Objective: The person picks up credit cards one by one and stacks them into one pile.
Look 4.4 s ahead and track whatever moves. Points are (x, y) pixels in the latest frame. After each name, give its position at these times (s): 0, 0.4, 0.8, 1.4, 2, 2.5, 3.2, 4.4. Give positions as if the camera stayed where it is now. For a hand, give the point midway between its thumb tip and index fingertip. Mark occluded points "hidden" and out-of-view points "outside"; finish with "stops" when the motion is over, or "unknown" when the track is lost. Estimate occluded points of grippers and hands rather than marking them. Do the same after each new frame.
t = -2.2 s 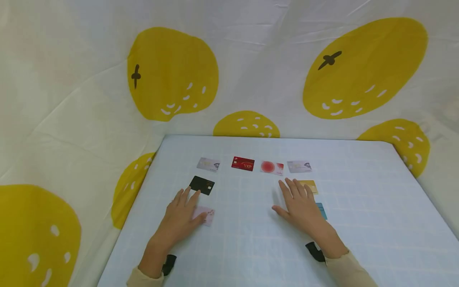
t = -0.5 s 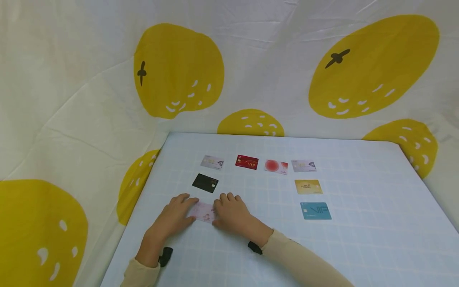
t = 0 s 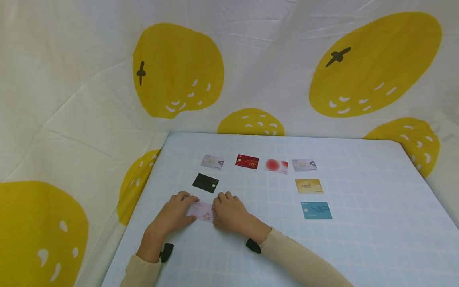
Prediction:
pink floral card: (202, 211) (203, 211) (204, 212) (205, 213) (221, 205) (246, 196) (260, 190) (259, 192)
left hand: (195, 211) (196, 212) (194, 210) (193, 209) (210, 202) (235, 193) (251, 188) (250, 189)
right hand: (214, 216) (214, 214) (214, 213) (214, 210) (231, 200) (256, 192) (270, 187) (269, 187)

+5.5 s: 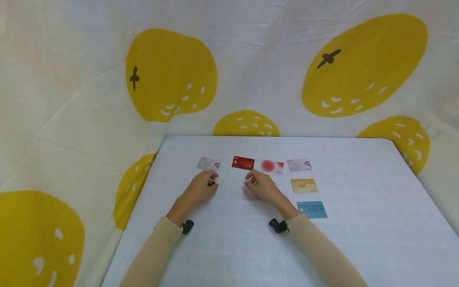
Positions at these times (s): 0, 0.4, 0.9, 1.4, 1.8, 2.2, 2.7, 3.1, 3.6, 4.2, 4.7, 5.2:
black card: (202, 185) (202, 185) (202, 185) (201, 184) (202, 185) (202, 185) (202, 184) (202, 184) (210, 182) (234, 183) (248, 187) (253, 190)
left hand: (217, 183) (197, 182) (195, 183) (194, 184) (194, 183) (195, 183) (195, 184) (194, 182) (198, 178) (222, 181) (235, 184) (240, 187)
right hand: (245, 183) (226, 183) (211, 186) (210, 189) (211, 189) (210, 189) (210, 187) (209, 183) (217, 180) (242, 181) (257, 184) (262, 188)

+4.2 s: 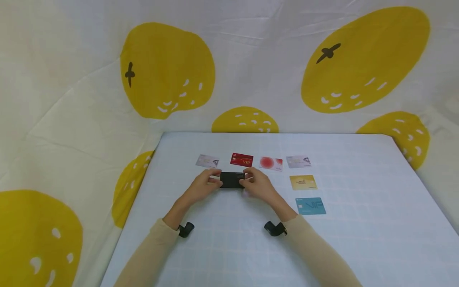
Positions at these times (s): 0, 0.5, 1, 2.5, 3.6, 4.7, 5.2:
black card: (232, 180) (247, 185) (252, 187) stops
left hand: (220, 178) (234, 182) (239, 184) (241, 188) (204, 164) (197, 160) (197, 160)
right hand: (240, 178) (256, 181) (261, 185) (262, 186) (232, 166) (214, 164) (215, 163)

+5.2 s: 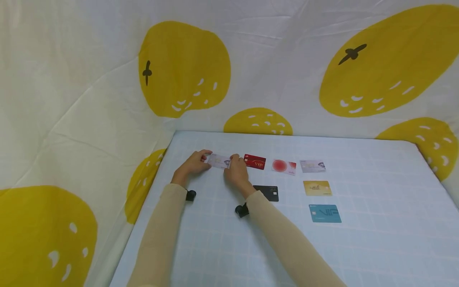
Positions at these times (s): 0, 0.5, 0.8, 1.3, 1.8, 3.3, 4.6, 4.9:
pale lavender patterned card: (219, 161) (219, 161) (220, 161) (224, 162) (239, 165) (265, 191) stops
left hand: (209, 160) (209, 159) (209, 160) (214, 162) (226, 167) (254, 193) stops
right hand: (227, 164) (226, 164) (227, 164) (232, 163) (249, 164) (278, 189) stops

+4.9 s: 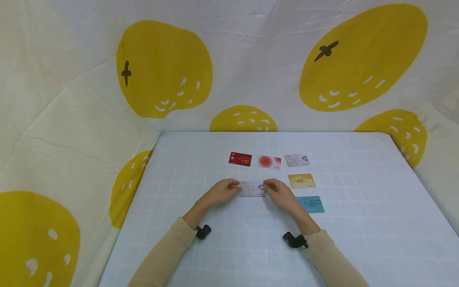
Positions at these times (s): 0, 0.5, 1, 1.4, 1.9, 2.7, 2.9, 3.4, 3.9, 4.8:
dark red VIP card: (240, 159) (240, 159) (240, 159) (240, 159) (240, 158) (240, 158) (240, 158) (241, 159) (244, 165) (252, 185)
left hand: (240, 187) (236, 177) (231, 158) (232, 158) (231, 158) (230, 157) (229, 157) (230, 158) (232, 165) (239, 186)
right hand: (263, 186) (260, 175) (252, 159) (248, 159) (248, 161) (248, 158) (247, 158) (250, 157) (254, 163) (263, 182)

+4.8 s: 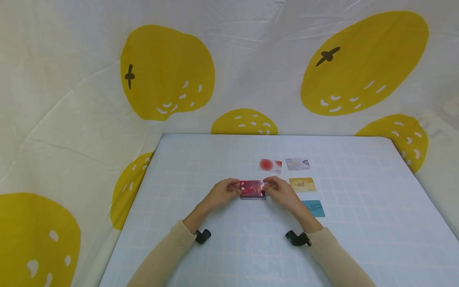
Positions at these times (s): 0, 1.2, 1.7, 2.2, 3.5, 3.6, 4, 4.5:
left hand: (240, 188) (242, 191) (242, 191) (241, 191) (253, 167) (254, 166) (258, 165) (260, 164)
right hand: (263, 185) (263, 189) (263, 188) (263, 189) (281, 167) stops

